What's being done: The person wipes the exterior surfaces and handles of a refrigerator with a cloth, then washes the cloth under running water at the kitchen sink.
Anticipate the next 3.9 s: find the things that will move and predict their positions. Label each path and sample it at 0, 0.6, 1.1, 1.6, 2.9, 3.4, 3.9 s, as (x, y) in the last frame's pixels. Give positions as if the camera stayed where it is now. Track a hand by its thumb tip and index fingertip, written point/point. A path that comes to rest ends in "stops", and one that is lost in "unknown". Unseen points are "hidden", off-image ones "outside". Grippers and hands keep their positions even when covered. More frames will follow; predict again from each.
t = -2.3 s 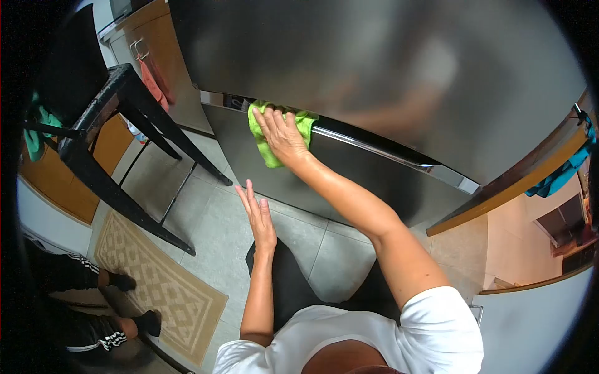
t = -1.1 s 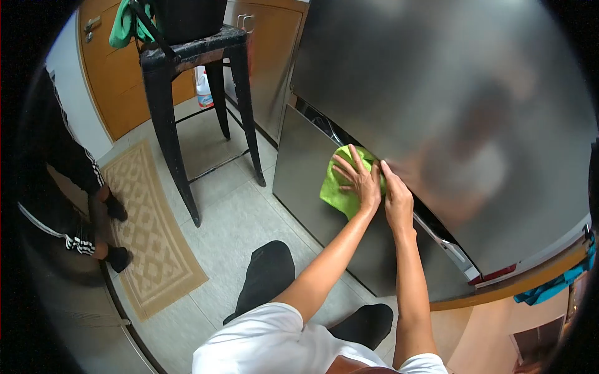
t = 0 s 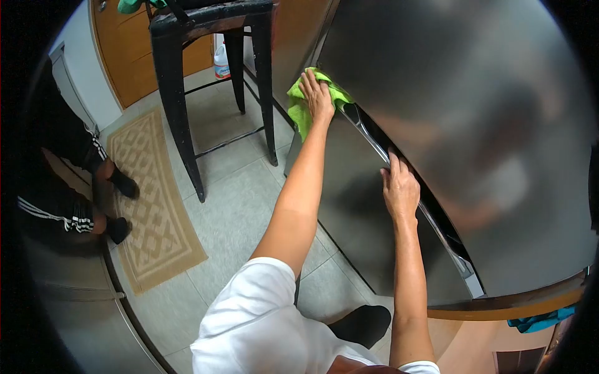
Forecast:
lime green cloth: (314, 98) (319, 106) (335, 130) (314, 104) (335, 138) (301, 130) (326, 157)
left hand: (324, 83)/(311, 68) (337, 96)/(321, 78) (365, 125)/(346, 101) (325, 90)/(307, 78) (347, 145)/(351, 120) (310, 114)/(293, 105) (344, 147)/(326, 128)
right hand: (386, 170)/(394, 151) (381, 168)/(389, 150) (381, 170)/(389, 152) (381, 167)/(388, 149) (380, 171)/(388, 154) (378, 168)/(384, 148) (359, 154)/(350, 132)

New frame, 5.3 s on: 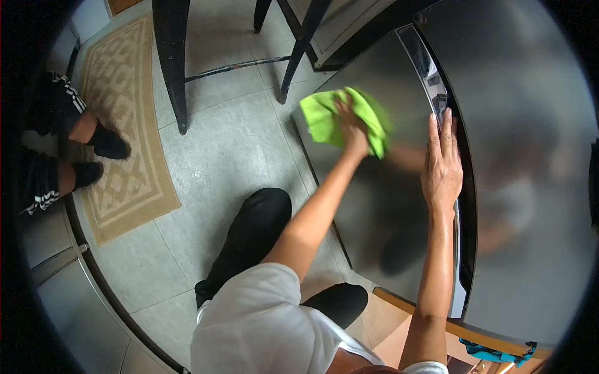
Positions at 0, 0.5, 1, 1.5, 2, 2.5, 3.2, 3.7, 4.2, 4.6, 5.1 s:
lime green cloth: (343, 121) (394, 80) (318, 140) (381, 215) (385, 162) (369, 92) (368, 55) (382, 199) (396, 245) (372, 274) (362, 284)
left hand: (362, 114)/(347, 92) (431, 96)/(421, 56) (320, 125)/(307, 123) (397, 215)/(384, 187) (418, 172)/(407, 141) (391, 89)/(371, 64) (362, 40)/(370, 41) (398, 210)/(394, 182) (406, 259)/(418, 234) (384, 296)/(398, 271) (386, 277)/(388, 258)
right hand: (440, 153)/(435, 115) (440, 147)/(441, 112) (443, 147)/(433, 105) (444, 153)/(439, 113) (441, 148)/(446, 113) (443, 143)/(448, 112) (446, 147)/(442, 109) (446, 154)/(456, 119) (448, 294)/(452, 276) (374, 292)/(369, 278) (380, 301)/(371, 281)

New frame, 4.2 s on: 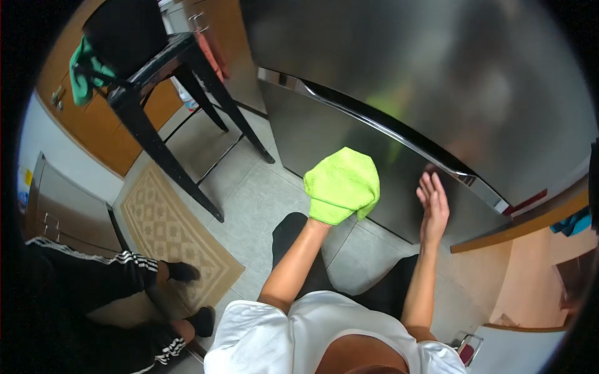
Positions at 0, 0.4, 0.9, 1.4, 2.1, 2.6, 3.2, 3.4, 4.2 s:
lime green cloth: (343, 185) (375, 223) (374, 237) (397, 238) (393, 158) (342, 131) (371, 140) (319, 118) (345, 174)
left hand: (361, 190)/(356, 167) (384, 231)/(386, 206) (374, 215)/(376, 203) (394, 229)/(394, 201) (401, 159)/(374, 137) (356, 124)/(326, 113) (393, 138)/(359, 122) (331, 114)/(308, 103) (337, 163)/(332, 172)
right hand: (436, 191)/(434, 175) (402, 240)/(388, 231) (417, 245)/(394, 233) (418, 232)/(403, 222) (426, 166)/(429, 149) (418, 165)/(425, 147) (426, 171)/(431, 152) (423, 169)/(428, 149) (411, 161)/(415, 134)

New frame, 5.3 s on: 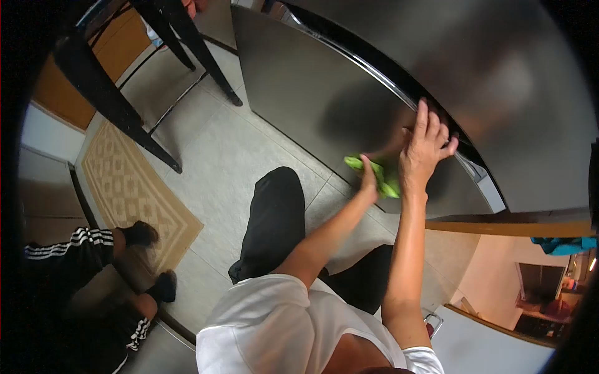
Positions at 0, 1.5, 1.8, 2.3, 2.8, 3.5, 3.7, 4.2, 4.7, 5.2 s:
lime green cloth: (373, 176) (459, 205) (433, 149) (470, 202) (477, 205) (466, 212) (425, 190) (360, 173) (385, 205) (391, 208)
left hand: (364, 156)/(378, 160) (428, 123)/(435, 114) (425, 124)/(435, 119) (430, 127)/(438, 122) (432, 127)/(438, 120) (440, 137)/(443, 122) (459, 189)/(470, 174) (459, 185)/(462, 184) (463, 187)/(465, 186) (461, 190)/(464, 189)
right hand: (407, 130)/(422, 101) (461, 199)/(471, 218) (404, 132)/(438, 127) (473, 203)/(477, 207) (479, 208)/(481, 205) (460, 195)/(476, 215) (417, 170)/(438, 189) (374, 182)/(361, 173) (395, 212)/(390, 200) (400, 212)/(397, 200)

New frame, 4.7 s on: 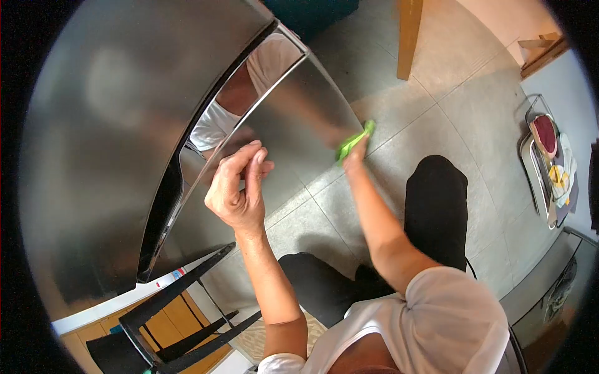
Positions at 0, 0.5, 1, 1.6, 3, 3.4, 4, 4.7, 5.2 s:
lime green cloth: (356, 142) (358, 140) (348, 183) (318, 214) (245, 223) (294, 190) (275, 202) (251, 220) (230, 235)
left hand: (254, 150)/(252, 143) (264, 147)/(259, 142) (243, 178)/(237, 171) (303, 223)/(300, 205) (242, 217)/(241, 227) (282, 196)/(289, 195) (272, 188)/(267, 206) (251, 205)/(241, 223) (226, 226)/(224, 235)
right hand: (366, 133)/(352, 131) (367, 129)/(351, 128) (372, 167)/(351, 162) (318, 192)/(312, 194) (235, 244)/(223, 248) (240, 225)/(229, 231) (240, 222)/(231, 232) stops

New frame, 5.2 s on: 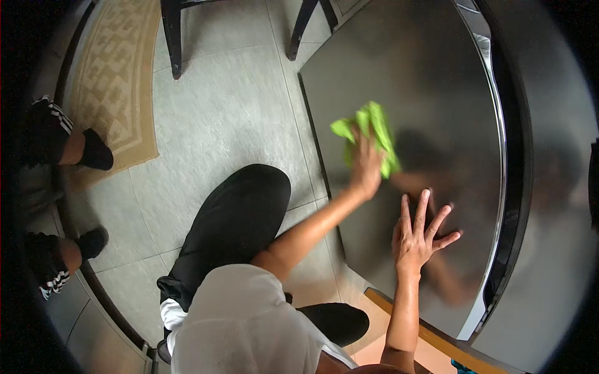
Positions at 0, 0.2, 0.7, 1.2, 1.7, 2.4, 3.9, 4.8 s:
lime green cloth: (366, 137) (408, 133) (385, 114) (340, 103) (353, 70) (354, 33) (317, 132) outside
left hand: (386, 151)/(368, 125) (430, 159)/(423, 115) (405, 132)/(395, 99) (359, 103)/(341, 89) (372, 75)/(355, 56) (372, 30)/(358, 18) (326, 126)/(314, 118) outside
right hand: (410, 220)/(408, 197) (408, 220)/(407, 198) (409, 213)/(414, 190) (433, 149)/(434, 116) (451, 117)/(473, 74) (451, 115)/(478, 68) (425, 4)/outside (424, 1)/outside

